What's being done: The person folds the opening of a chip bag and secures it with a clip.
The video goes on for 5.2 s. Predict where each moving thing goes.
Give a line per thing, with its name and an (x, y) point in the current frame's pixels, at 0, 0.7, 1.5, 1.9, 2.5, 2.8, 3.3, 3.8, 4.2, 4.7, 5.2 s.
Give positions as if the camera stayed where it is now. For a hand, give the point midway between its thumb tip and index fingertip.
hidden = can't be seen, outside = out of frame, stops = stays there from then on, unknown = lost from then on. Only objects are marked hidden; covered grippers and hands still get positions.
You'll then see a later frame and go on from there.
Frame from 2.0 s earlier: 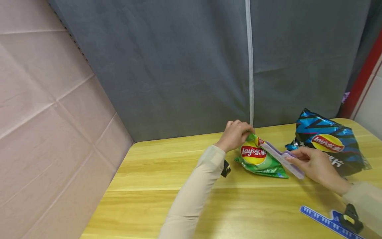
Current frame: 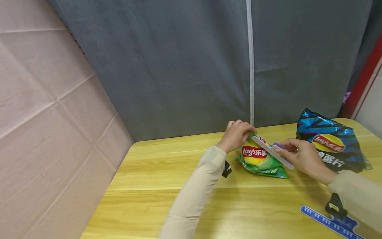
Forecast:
purple bag clip: (274, 151) (274, 151) (275, 151) (275, 151) (275, 152) (275, 152) (275, 152) (273, 150) (271, 149) (269, 147) (267, 146)
left hand: (256, 133) (256, 131) (252, 131) (251, 129) stops

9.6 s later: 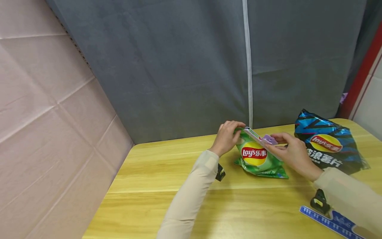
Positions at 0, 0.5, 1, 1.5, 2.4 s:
left hand: (245, 129) (246, 128) (249, 127) (253, 126) (268, 128)
right hand: (270, 141) (273, 139) (275, 138) (280, 138) (305, 143)

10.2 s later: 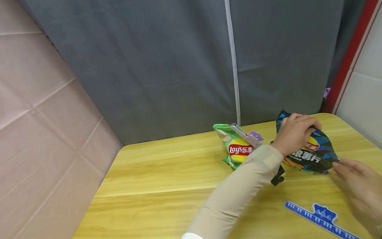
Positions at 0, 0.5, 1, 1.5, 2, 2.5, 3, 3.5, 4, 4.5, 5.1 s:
left hand: (322, 129) (322, 129) (321, 132) (320, 130) (318, 131) stops
right hand: (339, 163) (338, 164) (337, 165) (339, 164) (338, 164) (336, 163) (335, 164) (335, 162) (337, 163) (336, 163) (330, 161)

